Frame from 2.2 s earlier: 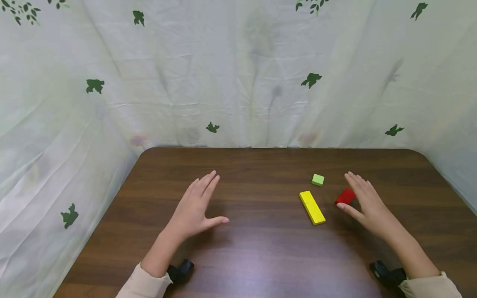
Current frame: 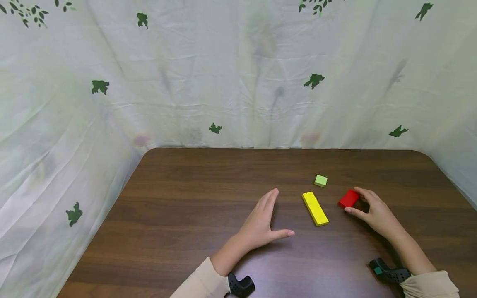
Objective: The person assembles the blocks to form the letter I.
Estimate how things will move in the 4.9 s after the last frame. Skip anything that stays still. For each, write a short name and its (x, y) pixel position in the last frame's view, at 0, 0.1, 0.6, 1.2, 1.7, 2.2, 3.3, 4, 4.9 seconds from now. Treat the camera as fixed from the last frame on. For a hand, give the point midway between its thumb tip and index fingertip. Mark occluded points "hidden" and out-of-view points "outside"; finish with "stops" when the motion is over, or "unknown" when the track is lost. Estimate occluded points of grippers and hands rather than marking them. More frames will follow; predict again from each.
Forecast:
long yellow block: (315, 209) (315, 209) (315, 209) (315, 209) (315, 209) (316, 208) (315, 205) (304, 206) (289, 209)

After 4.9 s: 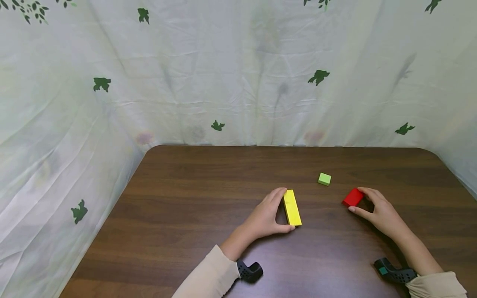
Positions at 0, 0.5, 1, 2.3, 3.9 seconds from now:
red rectangular block: (353, 197) (353, 197) (353, 197) (354, 197) (318, 213)

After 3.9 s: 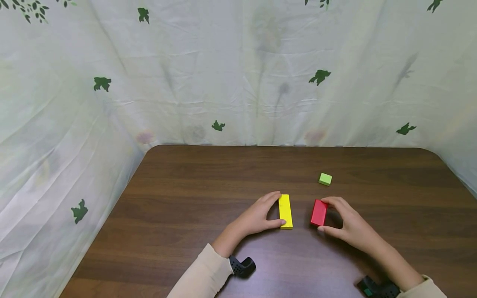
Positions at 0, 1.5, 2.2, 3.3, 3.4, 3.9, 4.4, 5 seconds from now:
red rectangular block: (319, 213) (296, 242) (293, 247) (289, 244) stops
right hand: (312, 215) (288, 242) (285, 248) (283, 245) stops

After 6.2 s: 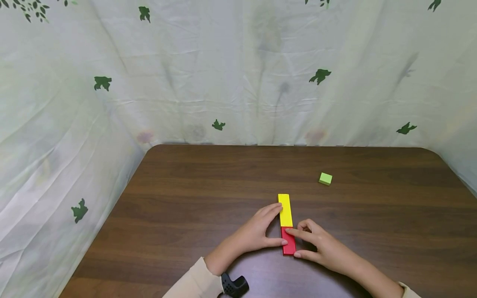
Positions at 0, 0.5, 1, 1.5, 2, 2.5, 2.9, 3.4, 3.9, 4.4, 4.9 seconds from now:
small light green block: (326, 179) (326, 179) (326, 179) (326, 179) (326, 179) (326, 179) (326, 179) (324, 179) (323, 179) (321, 178) (310, 179)
right hand: (283, 243) (289, 230) (293, 212) (295, 197) (304, 182) (315, 175) (318, 176) (319, 179) (318, 179) (315, 178) (305, 178)

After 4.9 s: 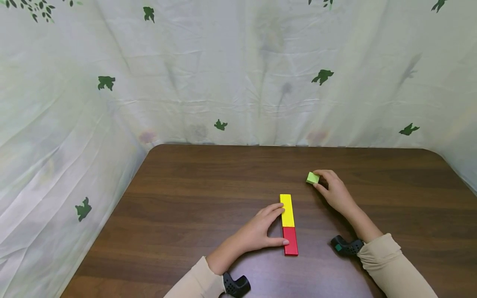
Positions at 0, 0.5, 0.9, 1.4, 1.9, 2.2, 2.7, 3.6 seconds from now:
small light green block: (312, 179) (303, 179) (297, 180) (291, 182) (287, 182) (286, 184) stops
right hand: (307, 178) (298, 179) (290, 181) (285, 182) (281, 183) (280, 184) stops

